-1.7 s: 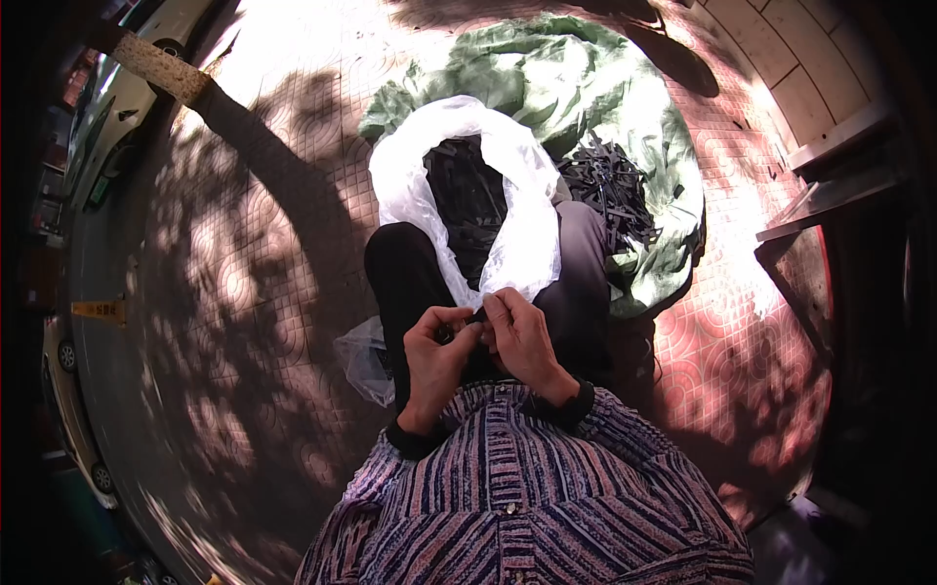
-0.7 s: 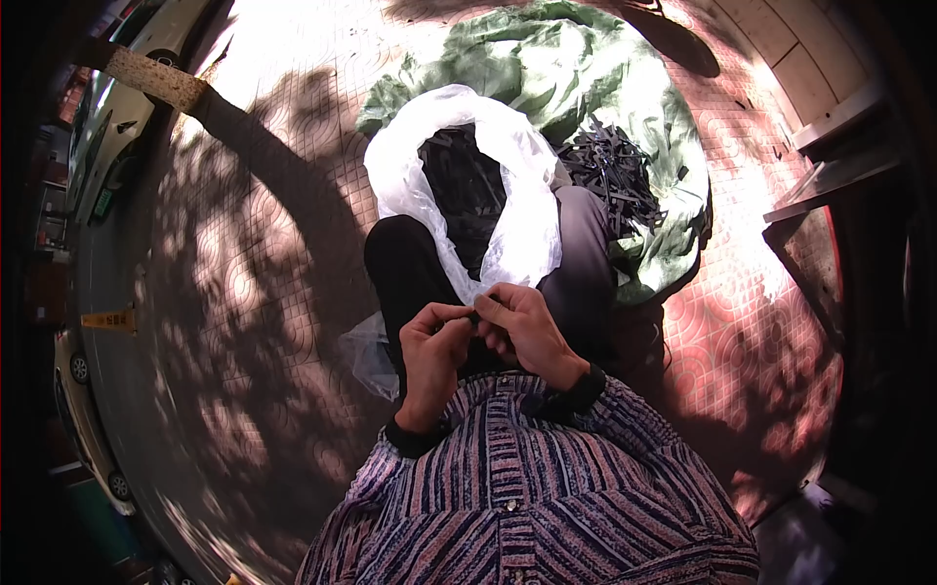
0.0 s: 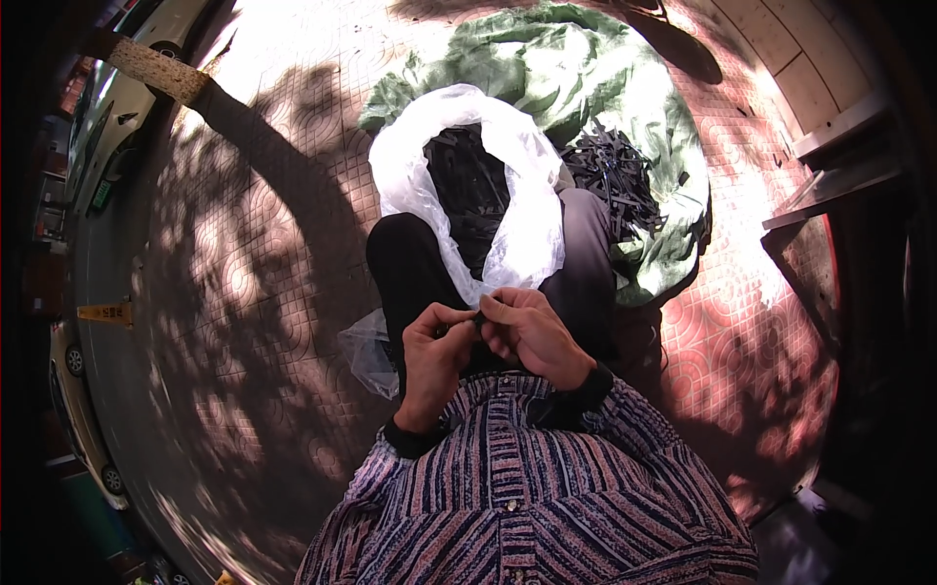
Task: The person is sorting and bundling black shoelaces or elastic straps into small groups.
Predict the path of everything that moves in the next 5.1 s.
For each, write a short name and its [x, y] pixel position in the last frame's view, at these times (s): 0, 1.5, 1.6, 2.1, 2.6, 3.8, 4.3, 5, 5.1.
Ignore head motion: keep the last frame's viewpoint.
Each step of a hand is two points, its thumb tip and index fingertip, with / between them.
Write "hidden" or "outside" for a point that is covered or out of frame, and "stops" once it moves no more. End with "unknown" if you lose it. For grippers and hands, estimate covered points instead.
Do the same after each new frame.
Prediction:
black strap: [479, 319] [469, 321] [466, 317] [483, 330] [482, 339] hidden hidden hidden hidden
short black strap piece: hidden hidden hidden hidden hidden hidden hidden [546, 220] [562, 200]
left hand: [470, 323]/[471, 318] [473, 331]/[474, 314] [474, 333]/[475, 317] [487, 335]/[487, 323] [491, 340]/[492, 326] [455, 324]/[467, 322] [445, 331]/[461, 324] [443, 318]/[453, 305] [442, 321]/[450, 308]
right hand: [487, 294]/[482, 313] [489, 325]/[484, 327] [487, 319]/[476, 320] [493, 310]/[493, 311] [491, 333]/[494, 348] [533, 213]/[528, 204] [482, 247]/[482, 241] [558, 233]/[557, 226] [596, 232]/[597, 229]

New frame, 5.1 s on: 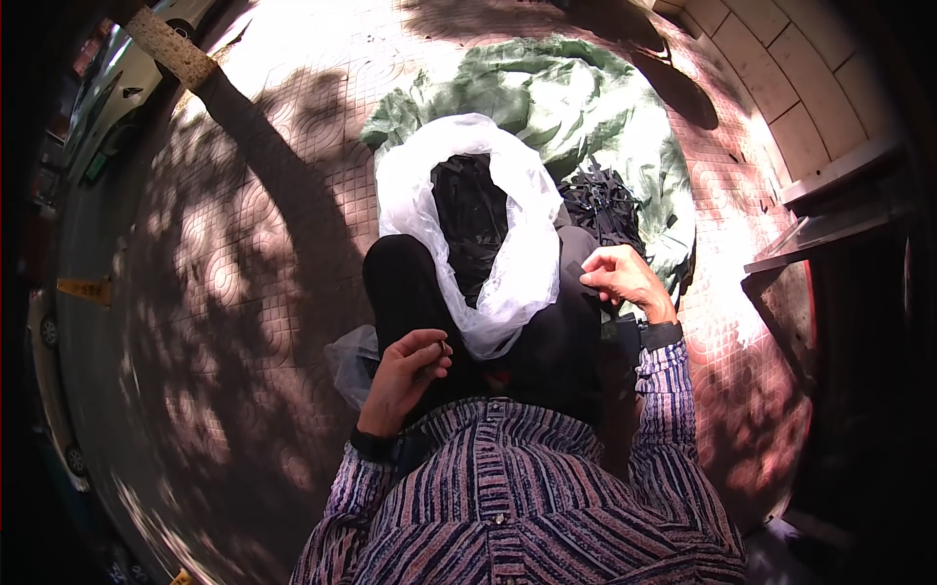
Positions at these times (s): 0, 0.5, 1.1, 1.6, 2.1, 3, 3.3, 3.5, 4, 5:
short black strap piece: [565, 238] [642, 156] stops
black strap: hidden hidden [492, 211] [492, 207] [482, 196] [478, 350] [472, 352] [464, 350] [467, 376] [477, 337]
small metal buckles: [444, 348] [455, 347] [449, 346] [446, 342] [438, 343] [463, 341] [462, 346] [471, 349] hidden hidden
left hand: [438, 344]/[446, 331] [444, 350]/[449, 336] [441, 346]/[445, 334] [438, 345]/[442, 330] [432, 341]/[442, 332] [454, 344]/[462, 330] [458, 353]/[461, 335] [465, 360]/[466, 342] [475, 380]/[474, 362] [475, 343]/[471, 336]
right hand: [592, 271]/[592, 267] [481, 249]/[484, 241] [481, 252]/[482, 246] [483, 243]/[485, 239] [488, 221]/[492, 214] [492, 357]/[484, 342] [486, 358]/[479, 345] [481, 356]/[476, 345] [483, 375]/[479, 377] [486, 318]/[475, 338]

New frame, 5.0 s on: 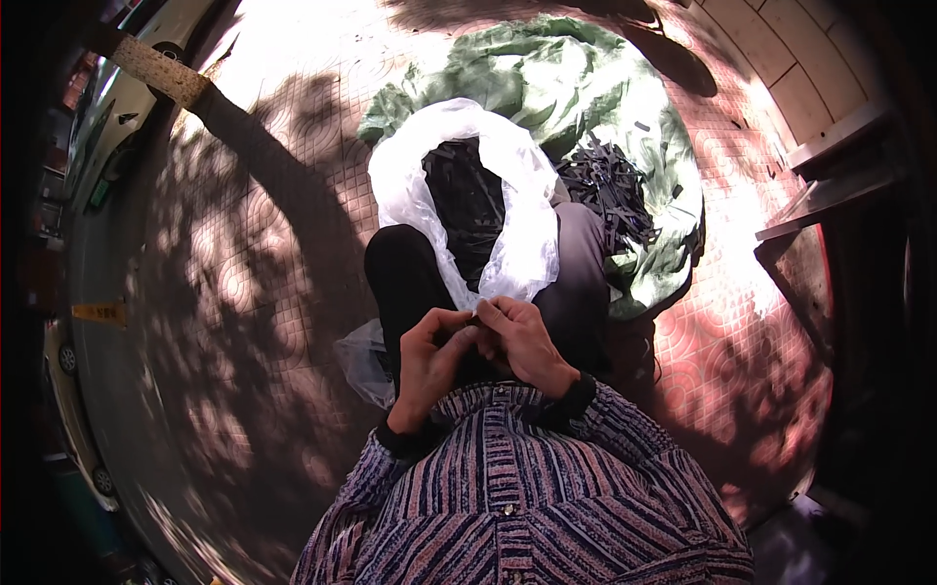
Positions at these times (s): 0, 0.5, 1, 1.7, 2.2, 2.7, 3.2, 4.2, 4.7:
black strap: [476, 322] [473, 331] [474, 334] [459, 334] [464, 344] [475, 315] [470, 335] [481, 321] hidden
left hand: [473, 328]/[470, 321] [464, 333]/[468, 329] [463, 336]/[470, 331] [439, 332]/[452, 321] [457, 347]/[464, 334] [482, 324]/[478, 322] [465, 340]/[468, 331] [499, 357]/[495, 340] [441, 337]/[458, 334]
right hand: [484, 302]/[475, 323] [477, 313]/[475, 330] [480, 312]/[474, 332] [459, 356]/[459, 332] [478, 350]/[472, 339] [480, 319]/[468, 300] [470, 319]/[477, 313] [491, 322]/[501, 337] [503, 252]/[500, 240]

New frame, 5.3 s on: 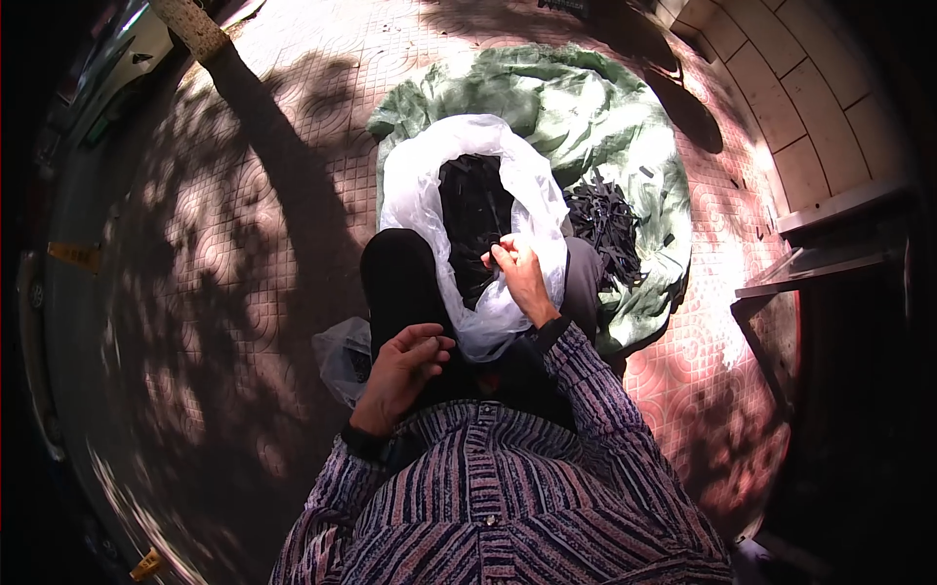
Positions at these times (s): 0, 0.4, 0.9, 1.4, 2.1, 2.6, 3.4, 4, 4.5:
black strap: [495, 249] [490, 302] [489, 349] [482, 363] [475, 362] [482, 334] [472, 342] stops
small metal buckles: [443, 338] [447, 325] [460, 342] [471, 357] [479, 360] hidden hidden hidden hidden
left hand: [434, 341]/[438, 331] [440, 332]/[445, 315] [451, 337]/[461, 324] [466, 357]/[475, 344] [475, 368]/[478, 352] [478, 350]/[472, 338] [462, 344]/[466, 334] [463, 345]/[468, 340] [468, 347]/[471, 342]
right hand: [495, 246]/[494, 245] [489, 312]/[482, 281] [497, 361]/[488, 350] [495, 367]/[484, 358] [487, 362]/[482, 363] [482, 333]/[488, 340] [482, 328]/[475, 341] stops

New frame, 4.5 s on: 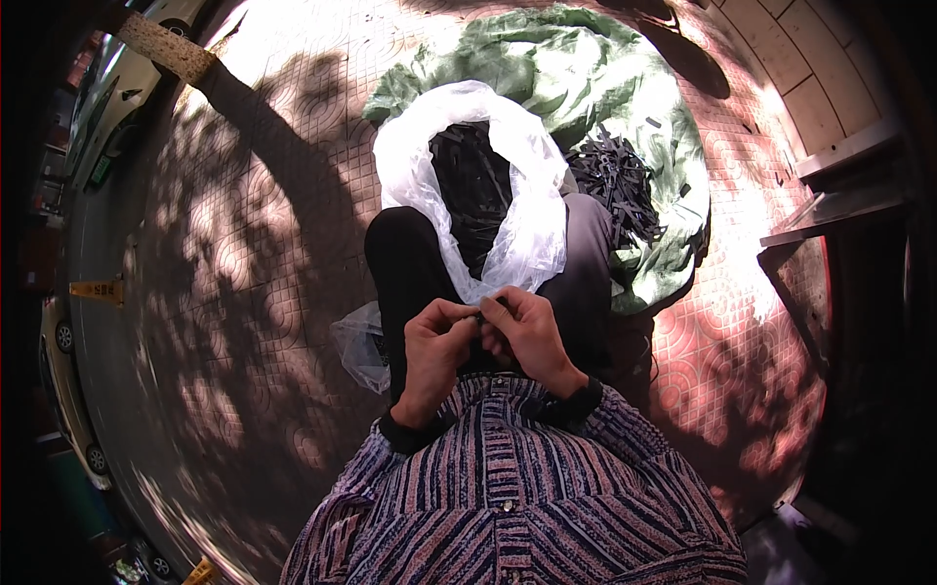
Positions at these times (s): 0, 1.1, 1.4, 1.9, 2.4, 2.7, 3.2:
black strap: [480, 317] [485, 339] [469, 322] [476, 328] [483, 338] [483, 342] [486, 319]
left hand: [472, 319]/[474, 314] [468, 342]/[476, 329] [473, 332]/[475, 318] [483, 340]/[478, 325] [486, 345]/[484, 331] [485, 340]/[484, 325] [479, 316]/[488, 319]
right hand: [486, 302]/[482, 316] [487, 345]/[484, 316] [493, 326]/[482, 302] [481, 318]/[478, 326] [487, 329]/[487, 319] [484, 332]/[486, 350] [499, 321]/[503, 336]

